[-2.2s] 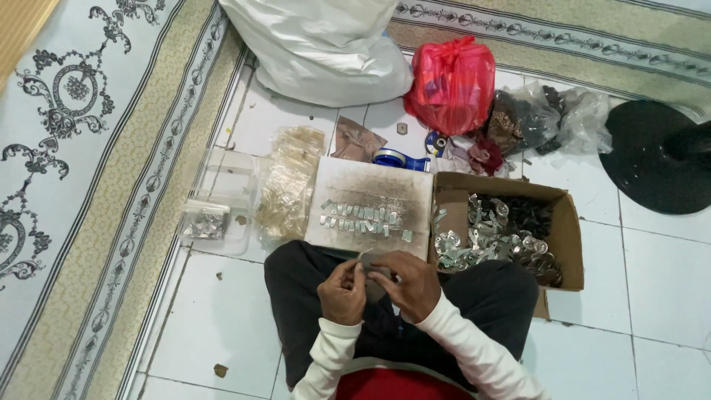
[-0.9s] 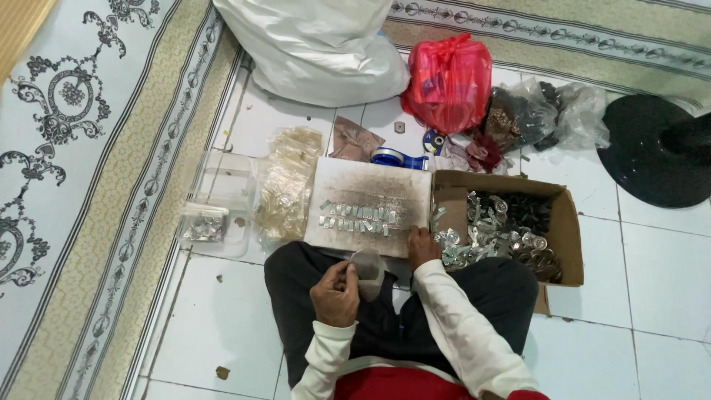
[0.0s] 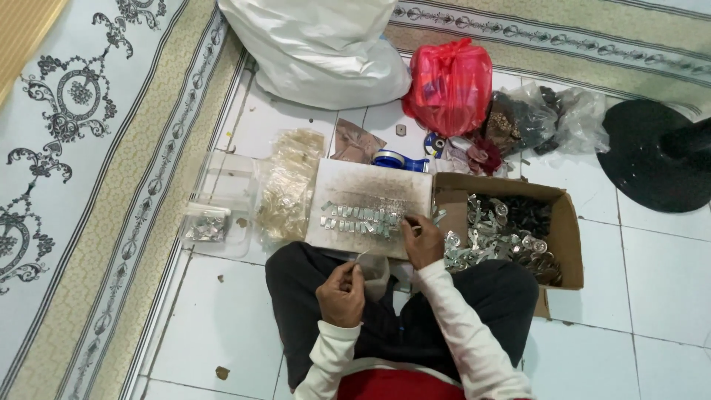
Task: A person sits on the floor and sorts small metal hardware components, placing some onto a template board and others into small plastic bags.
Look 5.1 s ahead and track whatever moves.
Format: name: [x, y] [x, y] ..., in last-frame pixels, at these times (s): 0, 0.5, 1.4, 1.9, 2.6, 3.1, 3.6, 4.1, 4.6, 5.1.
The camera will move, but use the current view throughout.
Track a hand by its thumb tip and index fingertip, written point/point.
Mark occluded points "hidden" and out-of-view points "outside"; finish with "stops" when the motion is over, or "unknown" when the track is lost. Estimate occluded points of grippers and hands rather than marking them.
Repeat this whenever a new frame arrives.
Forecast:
left hand: [359, 270]/[357, 263] [350, 271]/[349, 264] [357, 269]/[355, 262] [350, 273]/[348, 266] [345, 274]/[344, 269] [346, 274]/[345, 268] [350, 272]/[349, 267] [344, 274]/[344, 269] stops
right hand: [402, 224]/[406, 216] [393, 219]/[400, 217] [380, 265]/[382, 251] [389, 239]/[397, 231] [382, 231]/[385, 227] [396, 226]/[397, 220] [372, 281]/[370, 263] [372, 220]/[389, 213] [375, 218]/[390, 212] [390, 214]/[394, 214]

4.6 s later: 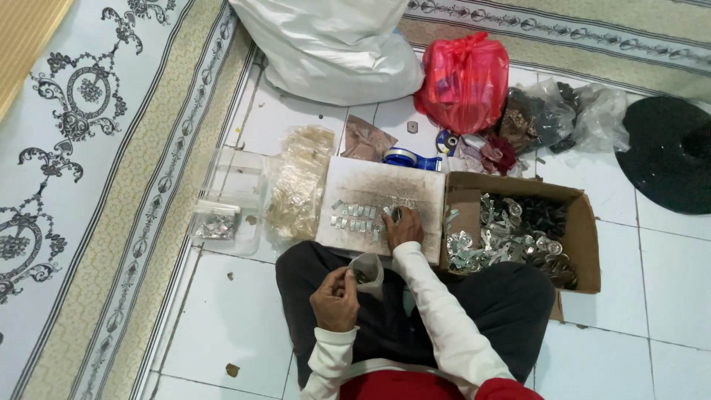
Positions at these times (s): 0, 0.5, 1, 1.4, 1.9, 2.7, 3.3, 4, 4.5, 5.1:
right hand: [385, 215]/[400, 210] [399, 212]/[403, 212] [381, 270]/[377, 262] [393, 235]/[397, 221] [387, 233]/[388, 226] [389, 230]/[392, 227] [386, 233]/[384, 227] [372, 212]/[382, 206] [378, 215]/[380, 211] [394, 220]/[398, 208]

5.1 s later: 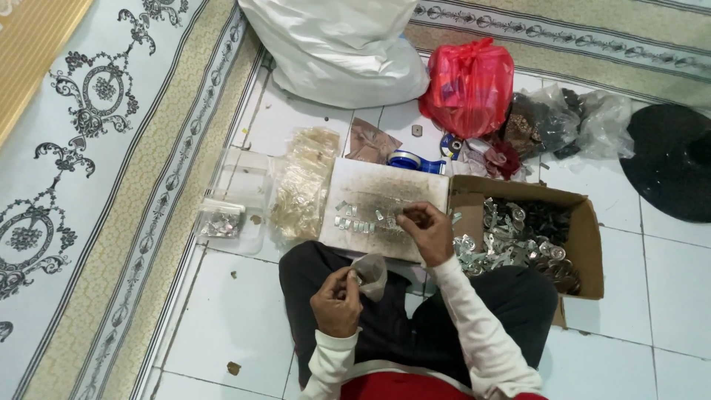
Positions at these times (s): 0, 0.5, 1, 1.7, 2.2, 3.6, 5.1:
small clear plastic bag: [370, 276] [375, 268] [355, 217] [360, 221] [360, 224] [346, 225] [350, 232]
left hand: [353, 275]/[353, 269] [358, 261]/[357, 254] [330, 209]/[333, 206] [338, 211]/[342, 209] [342, 214]/[345, 211] [324, 219]/[327, 216] [330, 221]/[333, 219]
right hand: [398, 222]/[402, 210] [401, 230]/[400, 221] [360, 228]/[380, 209] [379, 223]/[386, 218] [396, 221]/[401, 219] [388, 217]/[389, 211] [388, 192]/[391, 183]

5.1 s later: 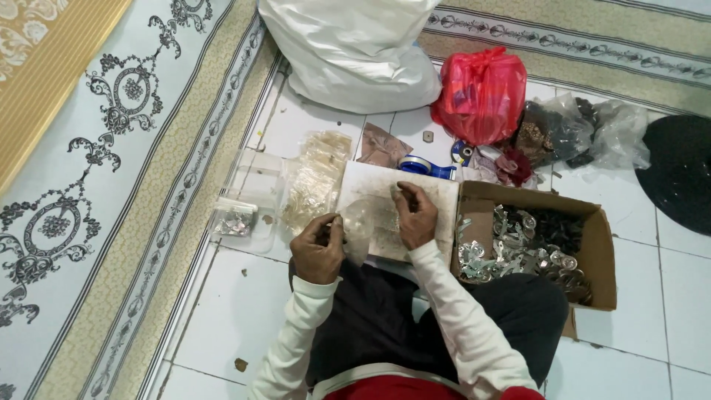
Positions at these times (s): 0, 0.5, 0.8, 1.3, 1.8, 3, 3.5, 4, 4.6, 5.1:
small clear plastic bag: [355, 231] [347, 221] [332, 221] [336, 224] [341, 226] [355, 223] [350, 229] [350, 225] [319, 236] [328, 234]
left hand: [336, 220]/[339, 218] [324, 215]/[328, 213] [311, 216]/[314, 214] [313, 217]/[315, 215] [320, 220]/[323, 217] [332, 218]/[336, 215] [330, 220]/[334, 218] [331, 219]/[334, 218] [298, 229]/[301, 227] [307, 231]/[309, 229]
right hand: [394, 193]/[397, 184] [385, 182]/[383, 181] [350, 229]/[354, 199] [371, 224]/[366, 211] [371, 219]/[377, 216] [377, 230]/[371, 225] [390, 212]/[392, 206] [355, 212]/[350, 207] [348, 218]/[347, 211] [391, 213]/[389, 208]

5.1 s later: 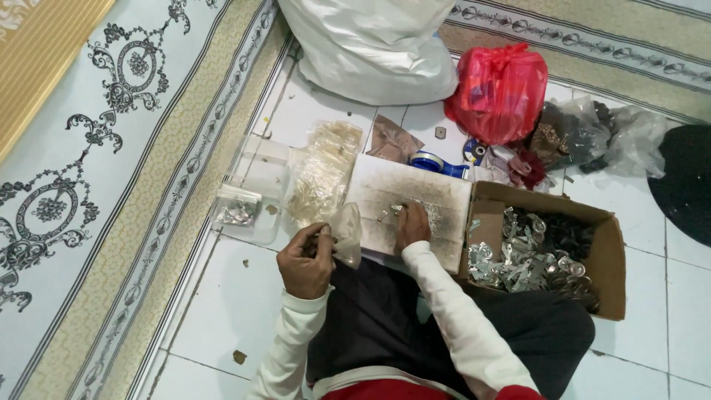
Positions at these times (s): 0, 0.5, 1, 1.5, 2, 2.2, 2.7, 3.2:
small clear plastic bag: [347, 233] [348, 232] [349, 233] [352, 234] [352, 233] [357, 233] [368, 231] [395, 242]
left hand: [325, 229]/[327, 226] [327, 229]/[330, 226] [329, 229]/[331, 226] [330, 231]/[333, 227] [334, 229]/[336, 226] [335, 230]/[337, 227] [348, 225]/[351, 222] [383, 228]/[387, 227]
right hand: [404, 212]/[402, 207] [392, 220]/[395, 210] [393, 222]/[398, 215] [381, 218]/[388, 211] [377, 222]/[387, 210] [379, 222]/[387, 214] [391, 218]/[396, 217] [401, 227]/[403, 221]

